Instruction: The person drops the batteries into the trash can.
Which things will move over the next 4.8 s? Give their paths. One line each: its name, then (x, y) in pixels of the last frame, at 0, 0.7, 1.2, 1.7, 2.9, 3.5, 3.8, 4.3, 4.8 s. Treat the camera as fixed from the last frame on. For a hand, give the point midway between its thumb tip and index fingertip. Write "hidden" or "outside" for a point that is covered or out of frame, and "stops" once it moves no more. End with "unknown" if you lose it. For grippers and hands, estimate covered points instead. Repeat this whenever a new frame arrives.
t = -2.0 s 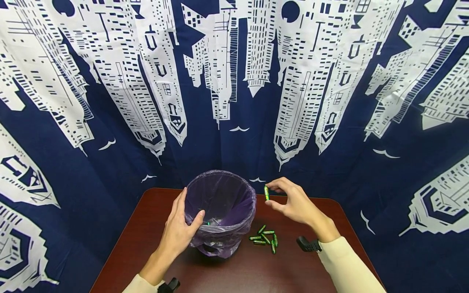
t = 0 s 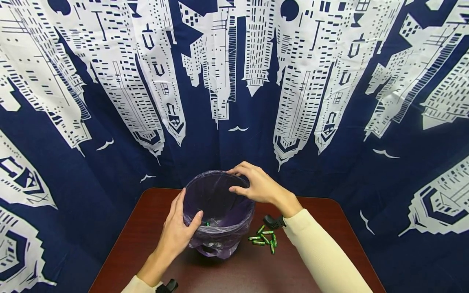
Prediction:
right hand: (234, 182) (252, 188) (266, 195) (275, 205) (282, 235) (280, 243) stops

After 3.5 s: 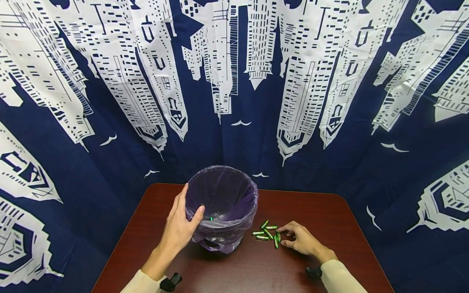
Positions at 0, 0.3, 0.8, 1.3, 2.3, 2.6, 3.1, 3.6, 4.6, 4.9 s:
green battery: (278, 237) (280, 237) (279, 236) (283, 237) (283, 235) (281, 231) (276, 221) (271, 211) (255, 187) (245, 183)
right hand: (284, 239) (285, 239) (284, 238) (284, 240) (285, 235) (285, 230) (280, 221) (276, 211) (262, 187) (252, 182)

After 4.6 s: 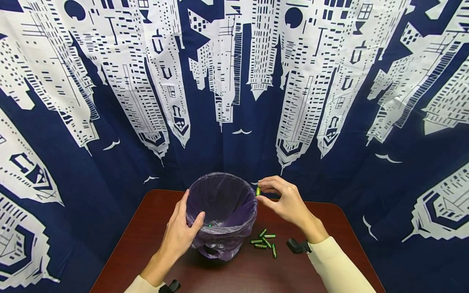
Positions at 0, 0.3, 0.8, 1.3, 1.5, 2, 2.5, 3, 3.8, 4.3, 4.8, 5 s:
green battery: (258, 191) (248, 186) (234, 176) (224, 174) (223, 173) hidden hidden hidden hidden hidden hidden hidden
right hand: (262, 193) (253, 187) (238, 178) (229, 176) (228, 176) (231, 179) (240, 182) (256, 191) (274, 213) (279, 228) (281, 240) (280, 244)

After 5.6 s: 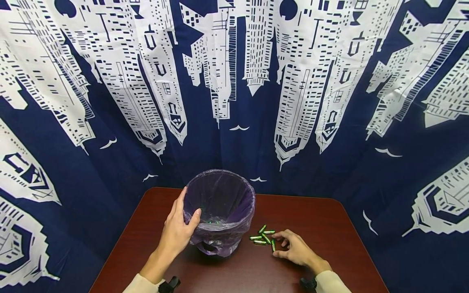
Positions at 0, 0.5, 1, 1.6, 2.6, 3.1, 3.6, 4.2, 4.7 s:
green battery: (273, 246) (273, 246) (273, 246) (274, 246) (279, 238) (276, 230) (272, 218) (268, 200) (259, 188)
right hand: (277, 246) (275, 247) (275, 247) (277, 247) (282, 239) (279, 230) (275, 219) (271, 202) (262, 190)

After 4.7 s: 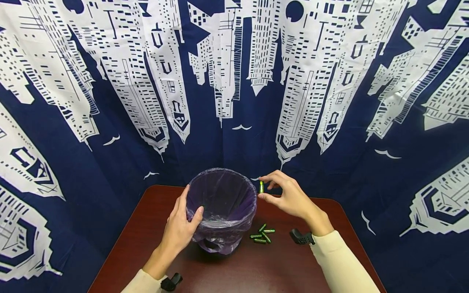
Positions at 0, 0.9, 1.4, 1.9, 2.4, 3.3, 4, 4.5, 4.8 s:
green battery: (262, 187) (238, 175) (226, 171) (222, 169) (219, 186) (214, 218) stops
left hand: (201, 197) (201, 197) (201, 197) (201, 197) (201, 197) (201, 190) (206, 184) stops
right hand: (264, 189) (241, 177) (229, 173) (225, 172) (228, 171) (253, 175) (270, 185) (275, 205) (275, 216)

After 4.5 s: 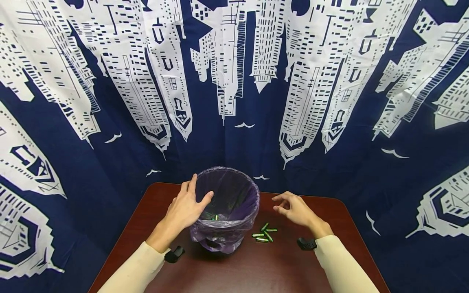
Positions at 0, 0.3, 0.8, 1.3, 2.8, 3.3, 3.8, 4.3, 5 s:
green battery: (271, 230) (271, 230) (271, 230) (271, 230) (277, 228) (280, 217) (283, 203) (279, 192) (270, 183)
right hand: (278, 205) (278, 215) (278, 229) (276, 232) (284, 230) (287, 220) (290, 205) (287, 196) (277, 185)

